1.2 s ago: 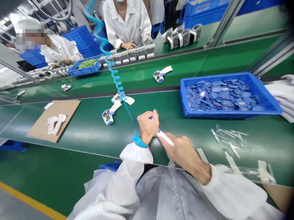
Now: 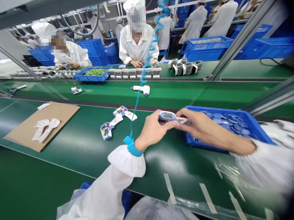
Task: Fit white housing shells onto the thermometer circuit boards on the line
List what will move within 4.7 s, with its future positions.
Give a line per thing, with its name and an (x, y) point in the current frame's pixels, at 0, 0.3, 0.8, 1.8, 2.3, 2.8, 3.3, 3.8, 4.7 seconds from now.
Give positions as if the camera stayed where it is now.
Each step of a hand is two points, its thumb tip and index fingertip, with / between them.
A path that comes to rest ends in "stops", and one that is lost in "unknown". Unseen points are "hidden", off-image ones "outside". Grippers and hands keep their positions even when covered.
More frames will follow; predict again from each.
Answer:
thermometer half with circuit board: (169, 118) (186, 161) (197, 182) (214, 183) (218, 188) (208, 185) (206, 182) (192, 173) (173, 162)
white housing shell: hidden hidden hidden outside outside (242, 191) (197, 184) (182, 177) (167, 166)
left hand: (177, 123)/(168, 115) (188, 162)/(182, 160) (198, 182)/(190, 173) (205, 172)/(194, 169) (207, 179)/(197, 171) (196, 159)/(198, 173) (209, 193)/(198, 170) (187, 178)/(187, 172) (168, 167)/(162, 158)
right hand: (177, 122)/(178, 118) (191, 162)/(187, 160) (198, 172)/(195, 176) outside/(291, 214) unknown

